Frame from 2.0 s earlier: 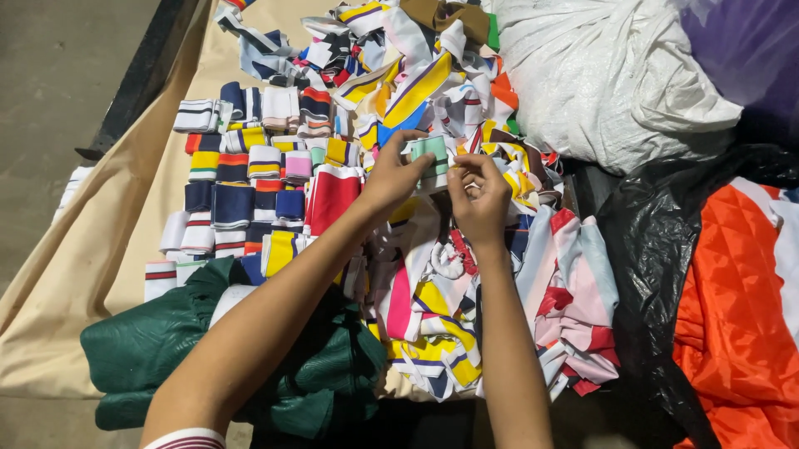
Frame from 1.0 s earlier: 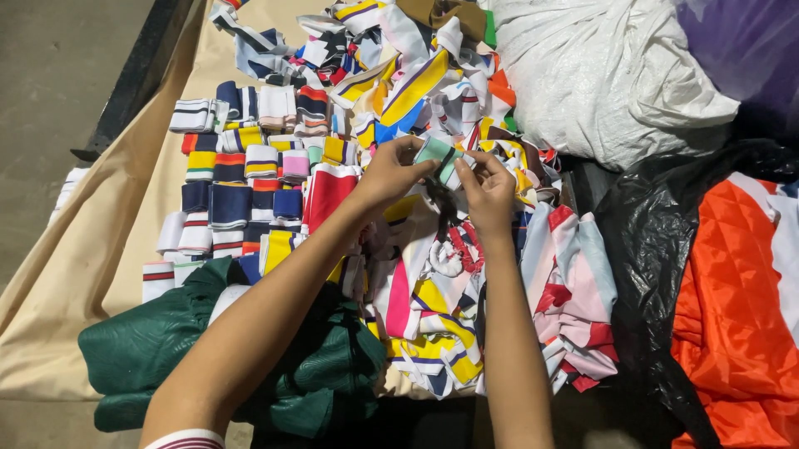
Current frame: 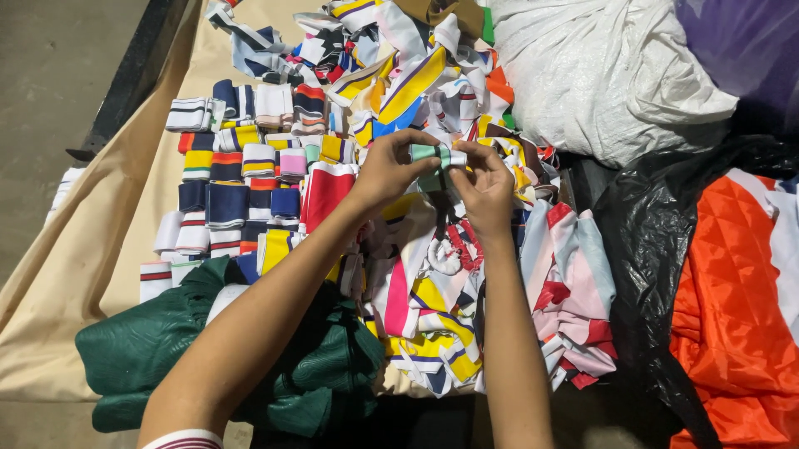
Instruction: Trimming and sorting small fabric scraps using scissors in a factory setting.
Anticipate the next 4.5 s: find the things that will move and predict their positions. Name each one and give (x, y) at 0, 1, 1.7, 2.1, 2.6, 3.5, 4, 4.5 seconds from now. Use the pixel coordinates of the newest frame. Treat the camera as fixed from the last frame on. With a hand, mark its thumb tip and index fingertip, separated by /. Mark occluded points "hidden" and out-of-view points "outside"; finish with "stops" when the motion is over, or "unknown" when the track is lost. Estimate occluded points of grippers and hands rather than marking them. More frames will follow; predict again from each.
mint green and white striped fabric strip: (436, 165) (444, 164) (440, 168) (446, 167) (441, 170) (437, 163) (426, 199) (423, 182)
left hand: (438, 163)/(437, 141) (450, 179)/(439, 143) (435, 171)/(439, 139) (445, 166)/(435, 169) (438, 156)/(449, 138) (440, 134)/(446, 138) (450, 154)/(441, 157) (440, 152)/(449, 125)
right hand: (448, 168)/(457, 144) (460, 167)/(469, 148) (450, 163)/(461, 149) (455, 162)/(471, 141) (454, 163)/(458, 147) (458, 173)/(450, 159) (450, 181)/(441, 182) (446, 168)/(449, 159)

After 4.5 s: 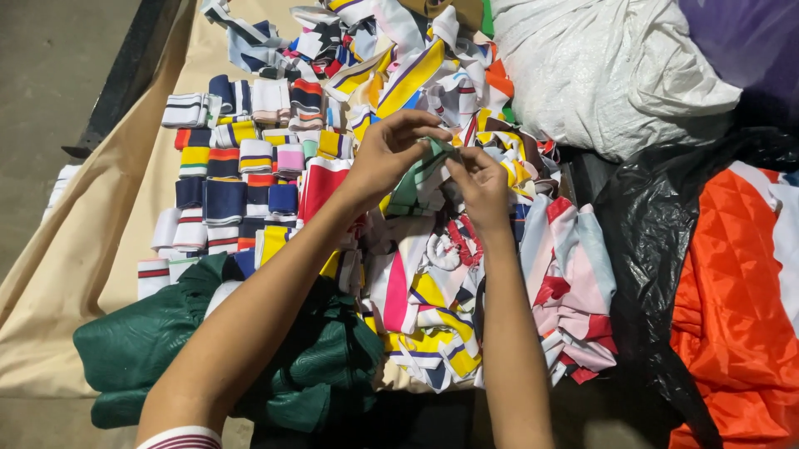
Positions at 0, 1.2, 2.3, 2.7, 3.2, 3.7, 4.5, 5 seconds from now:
mint green and white striped fabric strip: (422, 177) (433, 165) (433, 170) (461, 173) (413, 142) (463, 152) (460, 154) (450, 162)
left hand: (439, 147)/(448, 119) (431, 240)/(443, 229) (437, 170)/(445, 147) (435, 198)/(434, 187) (412, 108)/(423, 95) (445, 183)/(440, 198) (451, 190)/(442, 198) (446, 192)/(444, 199)
right hand: (446, 162)/(448, 154) (460, 152)/(457, 146) (450, 160)/(445, 167) (503, 145)/(493, 146) (415, 179)/(425, 177) (510, 150)/(504, 139) (498, 166)/(490, 150) (485, 150)/(480, 116)

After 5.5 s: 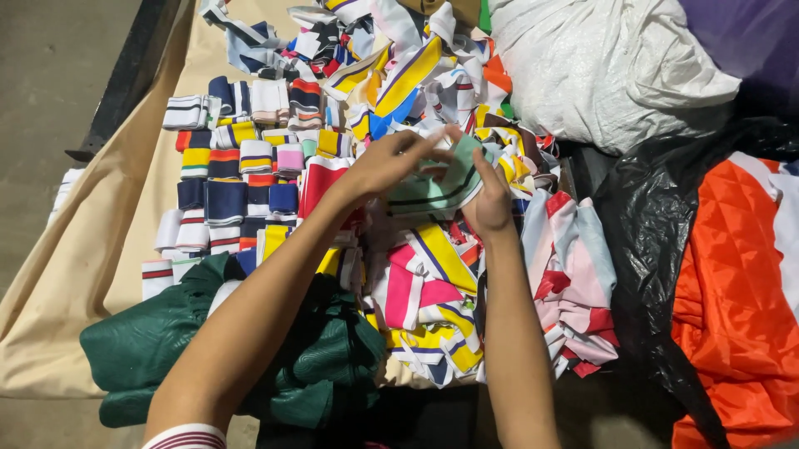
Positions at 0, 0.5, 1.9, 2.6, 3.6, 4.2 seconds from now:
mint green and white striped fabric strip: (443, 182) (436, 164) (449, 165) (425, 138) (440, 154) (425, 157)
left hand: (446, 132)/(433, 150) (434, 147)/(432, 119) (448, 114)/(434, 131) (432, 145)/(427, 115) (451, 167)/(457, 157) (440, 201)/(443, 156)
right hand: (480, 151)/(453, 125) (440, 180)/(431, 178) (482, 154)/(467, 136) (443, 163)/(436, 164) (462, 157)/(453, 163) (459, 224)/(461, 222)

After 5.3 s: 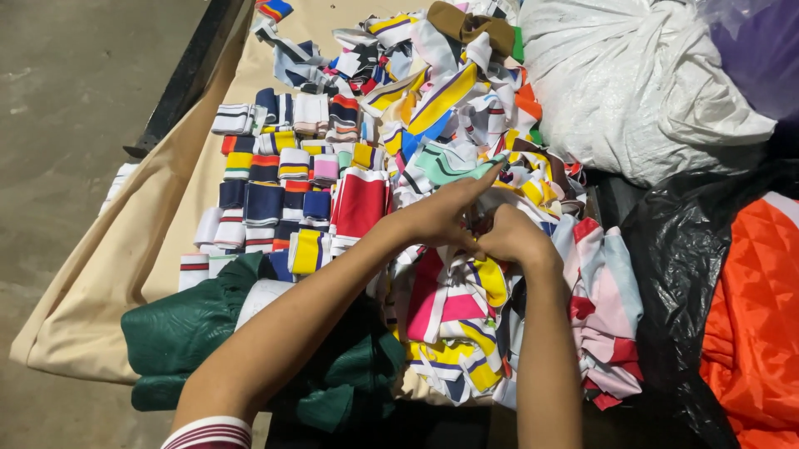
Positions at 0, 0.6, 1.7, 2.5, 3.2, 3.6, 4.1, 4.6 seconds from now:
mint green and white striped fabric strip: (449, 166) (454, 167) (442, 143) (441, 140) (430, 141) (449, 146) (439, 132) (437, 137)
large scissors with red and white wrapped handles: hidden hidden (518, 190) (477, 217) (504, 205) (506, 207) (472, 221) (466, 219)
navy fabric scrap with orange stripe: hidden hidden (521, 280) (507, 306) (495, 295) (493, 297) (502, 329) (502, 333)
left hand: (481, 259)/(498, 164) (495, 230)/(499, 176) (445, 138)/(439, 116) (453, 139)/(447, 100) (427, 132)/(429, 106) (460, 147)/(461, 111) (443, 137)/(440, 89) (446, 147)/(446, 93)
right hand: (475, 259)/(485, 244) (459, 212)/(471, 208) (555, 226)/(506, 228) (485, 278)/(470, 267) (494, 257)/(485, 248) (515, 260)/(492, 253) (473, 275)/(465, 266) (461, 271)/(462, 268)

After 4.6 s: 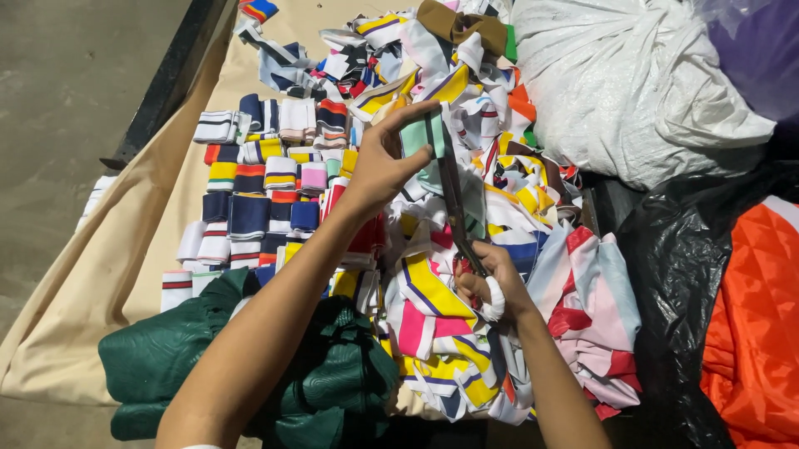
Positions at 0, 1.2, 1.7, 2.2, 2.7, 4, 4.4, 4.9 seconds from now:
mint green and white striped fabric strip: (426, 142) (437, 147) (437, 149) (437, 148) (437, 147) (441, 148) stops
left hand: (435, 152)/(434, 97) (448, 148)/(443, 111) (453, 153)/(446, 114) (451, 152)/(445, 113) (450, 152)/(444, 114) (456, 157)/(445, 111) (465, 161)/(452, 111) (465, 162)/(453, 109)

